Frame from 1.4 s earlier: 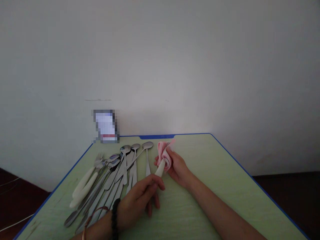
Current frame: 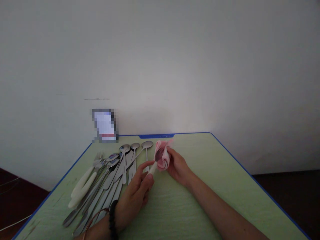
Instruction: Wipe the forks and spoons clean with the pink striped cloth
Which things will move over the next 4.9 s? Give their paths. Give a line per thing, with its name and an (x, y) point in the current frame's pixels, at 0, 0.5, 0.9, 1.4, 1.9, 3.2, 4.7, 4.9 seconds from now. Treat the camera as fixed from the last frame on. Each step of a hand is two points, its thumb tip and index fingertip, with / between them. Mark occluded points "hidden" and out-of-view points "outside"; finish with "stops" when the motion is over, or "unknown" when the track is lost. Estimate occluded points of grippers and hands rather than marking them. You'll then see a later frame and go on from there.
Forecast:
white-handled fork: (153, 169) (154, 171) (155, 172) (153, 171) (153, 171) (155, 176) stops
left hand: (152, 173)/(152, 162) (153, 173)/(155, 163) (154, 176)/(156, 165) (153, 173)/(154, 163) (152, 174)/(154, 163) (157, 184)/(157, 164) stops
right hand: (166, 147)/(162, 148) (166, 151)/(165, 152) (165, 153)/(164, 151) (167, 150)/(165, 150) (164, 154)/(163, 150) (164, 157)/(162, 152) (164, 154)/(162, 150) (165, 154)/(162, 150)

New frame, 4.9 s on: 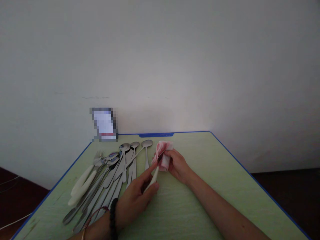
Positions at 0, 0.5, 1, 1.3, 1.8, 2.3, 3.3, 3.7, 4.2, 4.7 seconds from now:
white-handled fork: (156, 173) (156, 174) (156, 174) (157, 174) (157, 175) (157, 176) (158, 174) (158, 173) (152, 167) hidden
pink striped cloth: (163, 155) (163, 156) (163, 156) (164, 156) (164, 156) (164, 156) (162, 156) (164, 154) (167, 150) (162, 153)
right hand: (165, 153)/(162, 149) (163, 154)/(161, 151) (164, 153)/(163, 150) (164, 152)/(162, 149) (164, 154)/(162, 151) (165, 155)/(161, 151) (162, 154)/(160, 151) (165, 151)/(163, 148) (176, 142)/(165, 139) (167, 146)/(161, 145)

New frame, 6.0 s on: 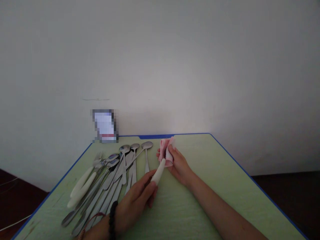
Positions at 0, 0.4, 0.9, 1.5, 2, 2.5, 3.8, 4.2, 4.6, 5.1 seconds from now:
pink striped cloth: (166, 152) (161, 153) (158, 155) (162, 149) (159, 151) (163, 149) (161, 160) (163, 157) (161, 160) (163, 160)
left hand: (156, 181)/(160, 172) (157, 182)/(159, 189) (158, 183)/(161, 183) (154, 178)/(155, 165) (157, 184)/(162, 175) (158, 186)/(162, 178) (160, 193)/(167, 191) (160, 191)/(166, 189) (159, 191)/(166, 191) (159, 190)/(166, 192)
right hand: (168, 144)/(163, 145) (164, 148)/(153, 155) (164, 150)/(158, 153) (170, 145)/(164, 145) (165, 153)/(167, 144) (170, 145)/(168, 144) (160, 157)/(160, 152) (164, 149)/(162, 150) (161, 158)/(159, 152) (164, 155)/(163, 152)

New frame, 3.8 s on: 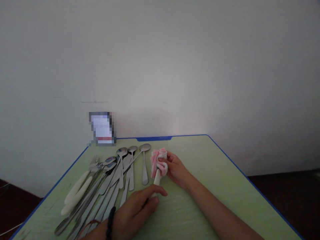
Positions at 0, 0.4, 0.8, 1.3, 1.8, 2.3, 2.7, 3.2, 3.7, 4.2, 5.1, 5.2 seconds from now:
left hand: (158, 196)/(165, 193) (158, 194)/(165, 192) (157, 194)/(164, 194) (158, 193)/(165, 195) (159, 196)/(166, 189) (158, 200)/(163, 198) (159, 203)/(164, 201) (157, 193)/(165, 191) (154, 190)/(161, 195) (157, 193)/(163, 196) (159, 198)/(164, 204) (156, 190)/(161, 194)
right hand: (158, 159)/(158, 155) (162, 151)/(160, 153) (159, 160)/(158, 154) (162, 157)/(161, 154) (163, 150)/(156, 153) (157, 162)/(155, 160) (158, 161)/(156, 158) (163, 152)/(161, 152) (158, 158)/(158, 155) (158, 153)/(158, 157) (159, 153)/(158, 158) (161, 151)/(158, 154)

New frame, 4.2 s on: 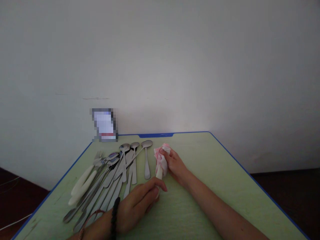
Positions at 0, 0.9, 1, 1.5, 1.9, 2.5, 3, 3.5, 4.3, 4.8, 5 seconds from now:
white-handled fork: (159, 174) (161, 176) (159, 173) (157, 164) (157, 164) (158, 165) (157, 162) (156, 164) (156, 166) stops
pink striped cloth: (162, 159) (163, 160) (163, 159) (165, 148) (161, 152) (162, 153) (164, 147) (162, 150) (160, 151) stops
left hand: (158, 187)/(165, 191) (161, 193)/(165, 198) (157, 185)/(163, 189) (155, 177)/(160, 172) (156, 178)/(161, 172) (158, 178)/(162, 174) (157, 176)/(161, 173) (157, 179)/(161, 174) (157, 182)/(162, 176) (158, 182)/(162, 178) (158, 182)/(163, 179)
right hand: (160, 149)/(160, 153) (160, 150)/(159, 155) (163, 148)/(160, 151) (169, 143)/(166, 142) (164, 147)/(160, 147) (165, 145)/(157, 149) (172, 139)/(161, 141) (164, 145)/(159, 146) (162, 146)/(157, 148) stops

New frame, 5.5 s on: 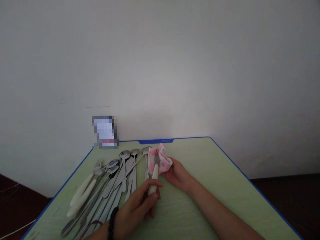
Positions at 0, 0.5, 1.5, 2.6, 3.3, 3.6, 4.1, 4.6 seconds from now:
left hand: (158, 192)/(162, 185) (159, 192)/(162, 181) (158, 192)/(161, 193) (158, 193)/(165, 194) (160, 197)/(165, 198) (157, 190)/(165, 191) (157, 195)/(161, 180) (157, 193)/(159, 172)
right hand: (162, 154)/(157, 156) (166, 150)/(159, 152) (160, 160)/(160, 157) (163, 154)/(162, 154) (162, 155)/(161, 156) (163, 154)/(162, 153) (163, 161)/(162, 158) (164, 156)/(162, 155)

